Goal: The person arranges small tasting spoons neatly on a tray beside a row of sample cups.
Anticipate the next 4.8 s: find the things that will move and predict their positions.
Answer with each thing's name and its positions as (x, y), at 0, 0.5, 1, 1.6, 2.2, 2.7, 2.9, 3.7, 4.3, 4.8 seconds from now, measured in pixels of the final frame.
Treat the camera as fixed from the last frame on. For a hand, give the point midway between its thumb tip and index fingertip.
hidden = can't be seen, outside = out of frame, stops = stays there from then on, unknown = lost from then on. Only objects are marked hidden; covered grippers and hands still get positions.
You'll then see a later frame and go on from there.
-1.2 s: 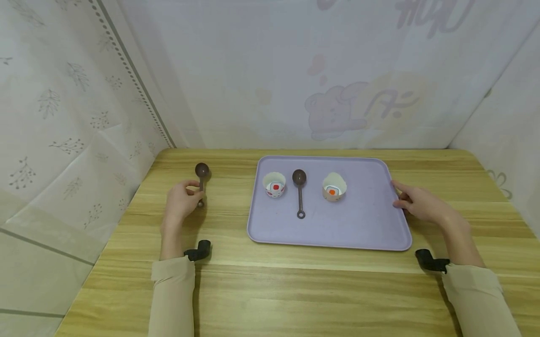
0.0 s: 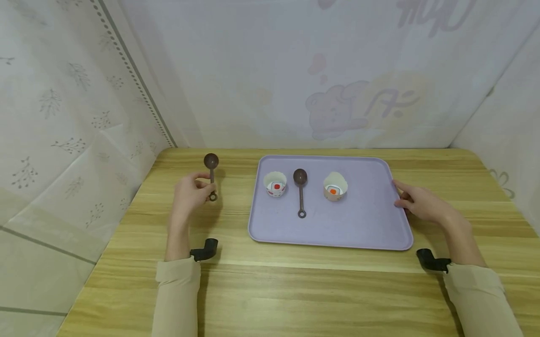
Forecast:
dark brown measuring spoon: (212, 173) (215, 173) (220, 171) (229, 169) (237, 167) (243, 165) (246, 164) (254, 164) (262, 164) (268, 164)
left hand: (204, 182) (209, 182) (213, 181) (224, 178) (231, 176) (237, 174) (240, 174) (248, 174) (257, 175) (263, 174)

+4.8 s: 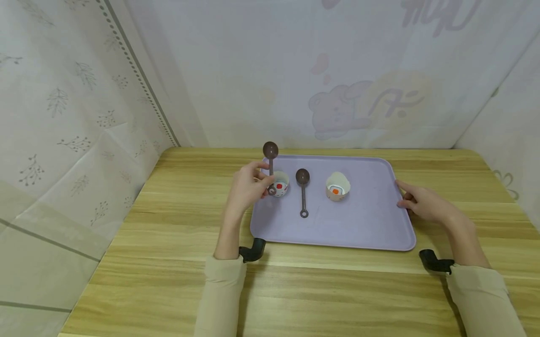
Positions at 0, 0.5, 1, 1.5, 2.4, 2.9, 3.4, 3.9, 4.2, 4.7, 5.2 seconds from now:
dark brown measuring spoon: (271, 164) (279, 164) (289, 163) (300, 163) (318, 164) (325, 164) (337, 165) (342, 167) (348, 169) (352, 167) (359, 165)
left hand: (266, 174) (274, 173) (284, 174) (296, 173) (313, 174) (321, 175) (333, 176) (339, 178) (345, 179) (350, 177) (357, 175)

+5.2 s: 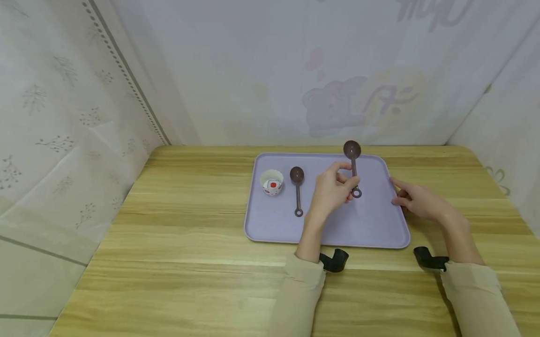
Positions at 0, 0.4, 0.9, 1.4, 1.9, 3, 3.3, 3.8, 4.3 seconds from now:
dark brown measuring spoon: (354, 164) (359, 165) (363, 167) (365, 172) (365, 175) (364, 181) (364, 183) (361, 187) (360, 188)
left hand: (352, 174) (356, 175) (362, 177) (363, 181) (363, 184) (360, 190) (359, 192) (356, 196) (354, 196)

